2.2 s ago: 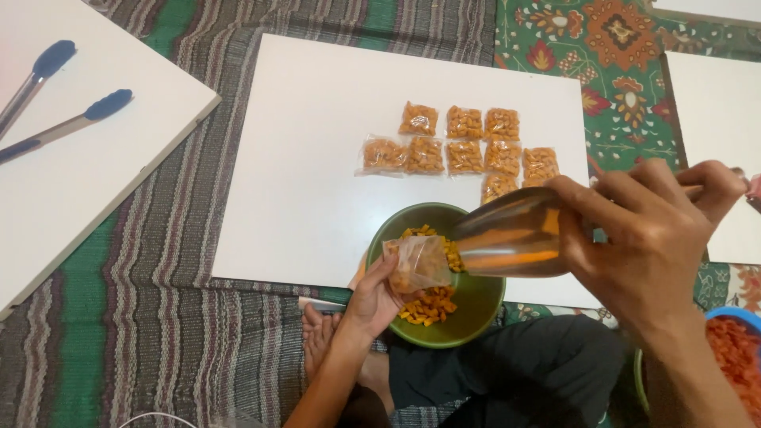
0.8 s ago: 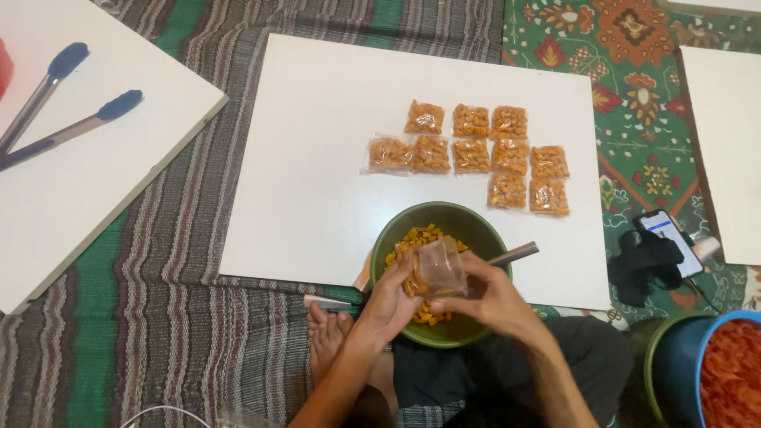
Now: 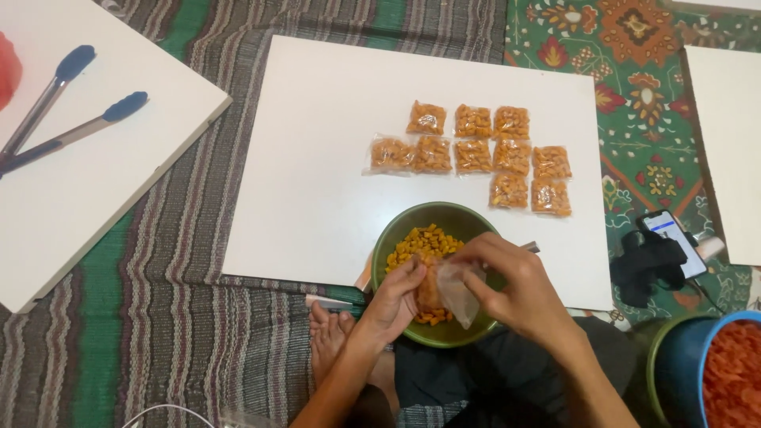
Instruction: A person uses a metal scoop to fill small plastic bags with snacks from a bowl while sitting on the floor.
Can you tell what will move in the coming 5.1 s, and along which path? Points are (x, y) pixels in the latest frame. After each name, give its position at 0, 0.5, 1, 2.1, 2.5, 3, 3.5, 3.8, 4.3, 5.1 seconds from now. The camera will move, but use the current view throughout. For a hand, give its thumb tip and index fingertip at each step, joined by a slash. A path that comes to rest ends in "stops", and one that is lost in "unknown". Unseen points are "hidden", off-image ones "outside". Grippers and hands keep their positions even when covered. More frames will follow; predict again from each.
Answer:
metal scoop: (482, 269) (482, 269) (482, 269) (482, 269) (482, 269) (456, 274) (433, 286) (461, 264) (456, 273) (453, 268)
small clear plastic snack bag: (446, 288) (446, 276) (435, 280) (435, 280) (441, 284) (387, 272) stops
left hand: (422, 261)/(431, 266) (419, 270)/(427, 251) (407, 265)/(423, 249) (437, 280)/(424, 286) (416, 248)/(456, 254) (360, 245)/(382, 243) stops
right hand: (465, 277)/(452, 265) (468, 304)/(471, 258) (473, 285)/(469, 272) (477, 289)/(449, 263) (474, 292)/(451, 272) (466, 267)/(477, 246) (444, 269)/(450, 266) (482, 251)/(487, 247) (468, 260)/(462, 251) (468, 256)/(453, 243)

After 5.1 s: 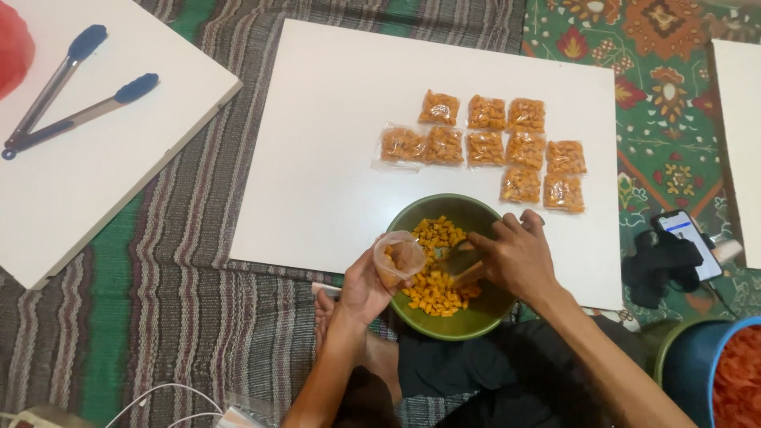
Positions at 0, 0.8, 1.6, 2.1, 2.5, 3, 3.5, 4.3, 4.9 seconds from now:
metal scoop: (470, 262) (477, 270) (539, 236) (537, 242) (480, 260) stops
small clear plastic snack bag: (398, 258) (398, 259) (438, 266) (438, 252) (439, 260) (447, 259) (449, 267) stops
left hand: (373, 238)/(393, 233) (373, 239)/(392, 233) (415, 249)/(436, 237) (414, 258)/(428, 232) (428, 266)/(429, 239) (435, 265)/(438, 252) (435, 265)/(447, 245) (413, 251)/(433, 245) (424, 260)/(441, 248)
right hand: (484, 250)/(469, 236) (495, 254)/(481, 241) (573, 208)/(563, 190) (559, 236)/(566, 201) (447, 299)/(459, 260) (441, 280)/(447, 278) (441, 278)/(444, 285) (446, 291)/(454, 267) (443, 298)/(451, 255)

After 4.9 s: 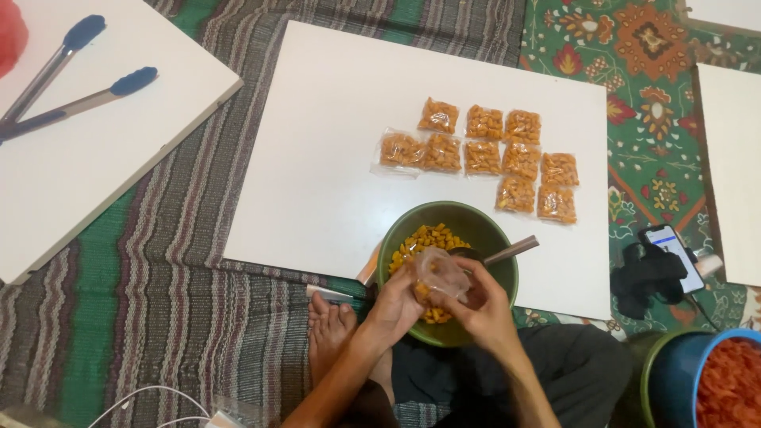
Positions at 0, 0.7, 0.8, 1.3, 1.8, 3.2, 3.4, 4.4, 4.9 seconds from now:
metal scoop: (473, 263) (473, 263) (473, 263) (473, 263) (473, 263) (461, 274) (461, 257) (453, 268) (521, 244)
small clear plastic snack bag: (438, 277) (452, 273) (455, 271) (452, 276) (447, 282) (392, 274) (392, 275) (392, 271) (411, 276)
left hand: (419, 266)/(434, 254) (450, 297)/(445, 263) (446, 292)/(446, 263) (421, 272)/(441, 257) (415, 259)/(435, 262) (361, 247)/(383, 247) (360, 246)/(383, 244) (360, 251)/(382, 244) (383, 263)/(392, 250)
right hand: (436, 303)/(445, 261) (463, 271)/(475, 235) (467, 270)/(480, 235) (461, 289)/(469, 241) (480, 278)/(494, 259) (476, 258)/(485, 256) (479, 248)/(489, 247) (469, 252)/(459, 241) (546, 231)/(534, 211)

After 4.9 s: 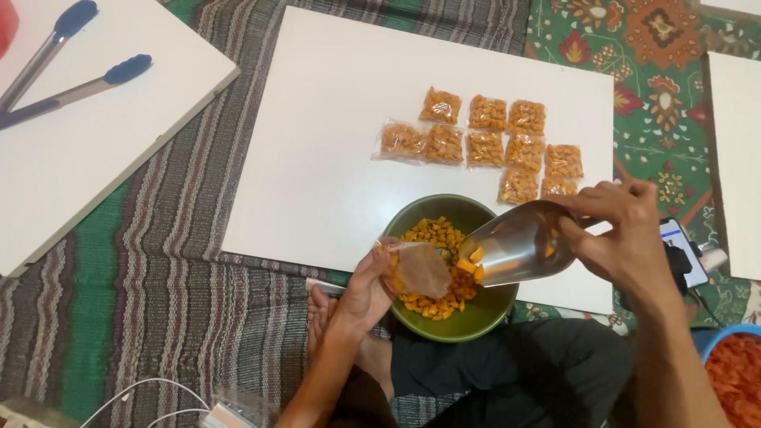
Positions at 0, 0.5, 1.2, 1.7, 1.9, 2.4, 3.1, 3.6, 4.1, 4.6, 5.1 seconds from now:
metal scoop: (531, 238) (521, 244) (518, 243) (468, 269) stops
small clear plastic snack bag: (416, 269) (426, 266) (423, 272) (426, 268) (433, 262) (435, 270) (431, 266) (437, 273) (442, 284) (441, 284) (430, 281)
left hand: (388, 256)/(397, 242) (400, 254)/(416, 240) (395, 257)/(411, 243) (399, 257)/(412, 241) (400, 258)/(419, 241) (402, 259)/(411, 249) (410, 283)/(418, 240) (421, 300)/(422, 236) (421, 291)/(427, 243) (420, 292)/(430, 245) (411, 292)/(418, 241)
right hand: (558, 224)/(545, 203) (549, 207)/(541, 201) (550, 224)/(546, 200) (431, 316)/(450, 263) (457, 287)/(460, 281) (446, 313)/(458, 267) (451, 295)/(451, 281) (466, 289)/(470, 269) (469, 301)/(455, 277) (464, 314)/(449, 274) (487, 269)/(479, 251)

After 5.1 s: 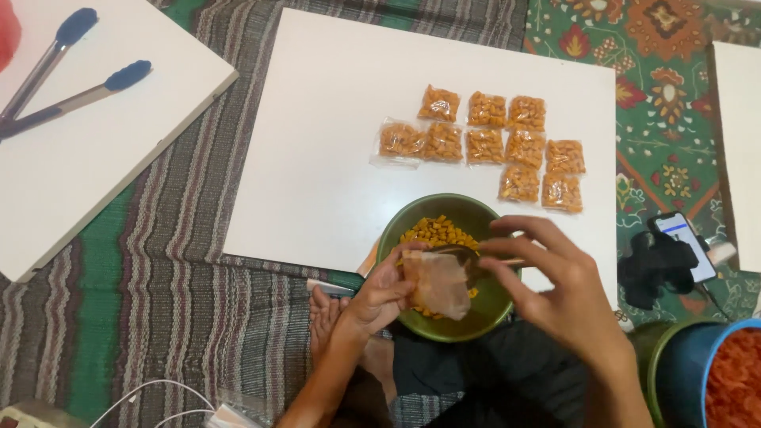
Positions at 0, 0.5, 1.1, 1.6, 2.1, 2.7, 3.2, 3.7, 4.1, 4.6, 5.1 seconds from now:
metal scoop: (471, 264) (469, 267) (466, 258) (462, 252) (462, 252) (465, 263) (495, 270) (512, 255) (510, 256) (511, 256) (535, 252)
small clear plastic snack bag: (434, 282) (413, 283) (416, 281) (425, 280) (421, 286) (412, 290) (411, 290) (415, 287) (414, 286) (413, 287) (422, 284)
left hand: (415, 292)/(422, 241) (396, 282)/(406, 241) (396, 281)/(402, 242) (405, 288)/(410, 243) (401, 291)/(410, 245) (393, 289)/(397, 243) (391, 287)/(396, 244) (396, 293)/(401, 245) (394, 292)/(399, 244) (395, 292)/(400, 244) (402, 288)/(406, 245)
right hand: (491, 270)/(483, 251) (488, 258)/(480, 240) (475, 245)/(470, 232) (462, 292)/(451, 279) (452, 307)/(421, 289) (477, 258)/(481, 242) (503, 249)/(514, 248) (524, 244)/(534, 238) (514, 241)/(537, 243) (517, 238)/(536, 239) (537, 237)/(565, 242)

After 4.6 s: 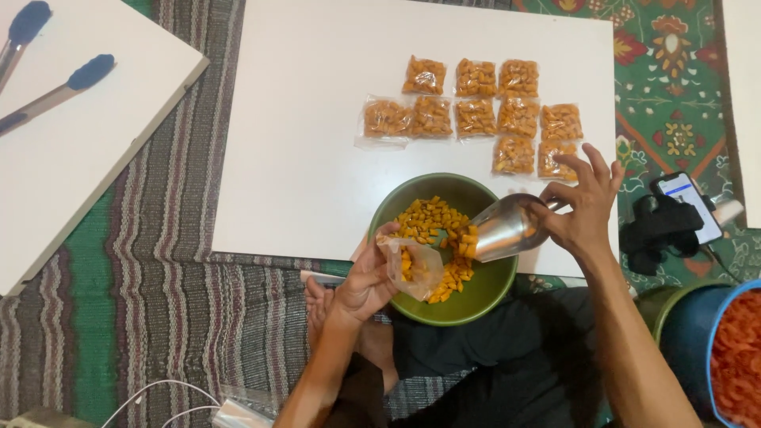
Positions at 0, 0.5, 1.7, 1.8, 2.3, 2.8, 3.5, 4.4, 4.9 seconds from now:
metal scoop: (514, 225) (538, 220) (463, 239) stops
small clear plastic snack bag: (410, 265) (419, 262) (421, 248) (423, 246) (423, 239) (423, 238) (423, 241) (427, 260) (423, 263)
left hand: (391, 272)/(395, 222) (398, 268)/(401, 222) (397, 255)/(398, 222) (400, 254)/(400, 221) (411, 254)/(412, 224) (414, 254)/(415, 229) (409, 254)/(415, 234) (410, 265)/(422, 244) (408, 265)/(419, 241)
right hand: (519, 206)/(540, 205) (539, 204)/(570, 208) (482, 249)/(492, 211) (443, 273)/(449, 232) (433, 254)/(437, 247) (422, 255)/(426, 251) (428, 278)/(442, 237) (453, 273)/(448, 259) (458, 274)/(435, 255)

